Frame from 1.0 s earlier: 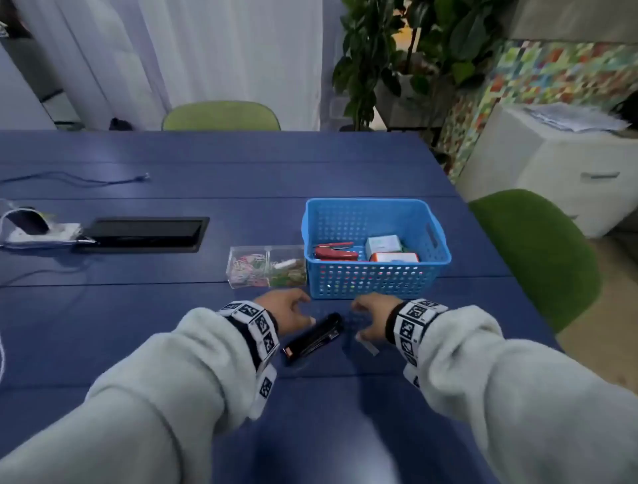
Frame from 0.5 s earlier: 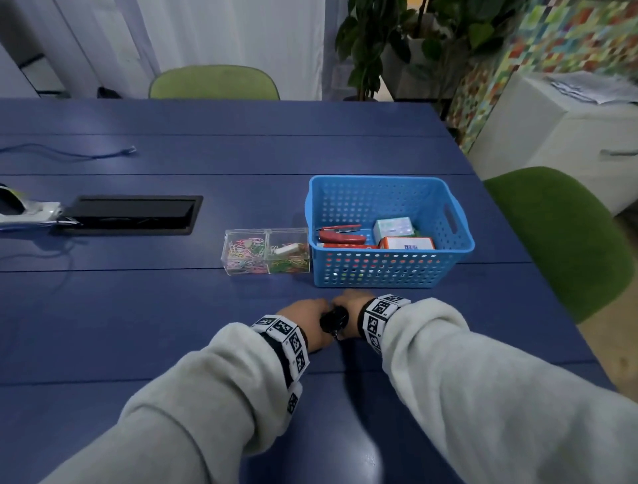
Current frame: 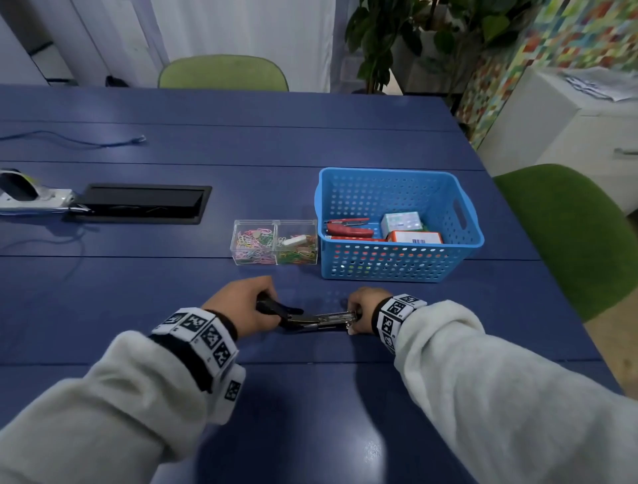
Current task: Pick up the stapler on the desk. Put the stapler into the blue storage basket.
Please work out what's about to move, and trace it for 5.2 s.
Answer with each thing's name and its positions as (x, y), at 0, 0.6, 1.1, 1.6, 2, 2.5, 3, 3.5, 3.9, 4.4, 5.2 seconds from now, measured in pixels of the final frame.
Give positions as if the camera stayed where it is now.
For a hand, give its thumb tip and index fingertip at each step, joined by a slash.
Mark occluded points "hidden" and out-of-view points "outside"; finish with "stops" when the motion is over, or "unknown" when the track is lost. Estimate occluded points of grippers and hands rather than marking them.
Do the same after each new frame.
black stapler: (307, 318) (323, 324) (326, 327) (323, 328) (321, 328) (320, 328) (315, 325) (307, 318) (332, 305) (335, 310) (335, 302)
silver strip of staples: hidden hidden (377, 323) (340, 319) (339, 322) (336, 320) hidden hidden hidden hidden hidden
left hand: (275, 319)/(272, 307) (295, 330)/(319, 307) (295, 328)/(322, 312) (295, 328)/(323, 313) (296, 328)/(323, 313) (297, 328)/(323, 312) (292, 331)/(308, 299) (265, 327)/(264, 314) (321, 312)/(321, 286) (331, 324)/(336, 288) (325, 300)/(323, 302)
right hand: (347, 332)/(351, 314) (362, 333)/(366, 307) (384, 330)/(391, 331) (346, 323)/(343, 317) (343, 323)/(340, 320) (345, 322)/(341, 318) (341, 326)/(343, 322) (345, 318)/(349, 315) (344, 316)/(345, 303) (335, 291)/(345, 301) (357, 293)/(356, 290)

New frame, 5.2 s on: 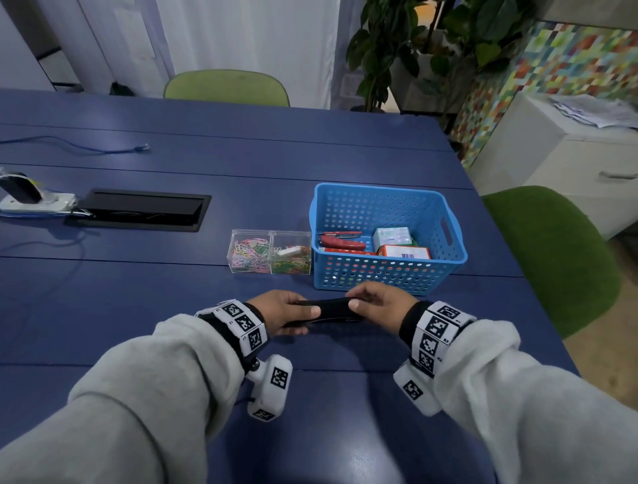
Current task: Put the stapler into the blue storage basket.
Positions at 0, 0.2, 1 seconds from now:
right hand: (347, 304)/(346, 300) (344, 329)/(339, 306) unknown

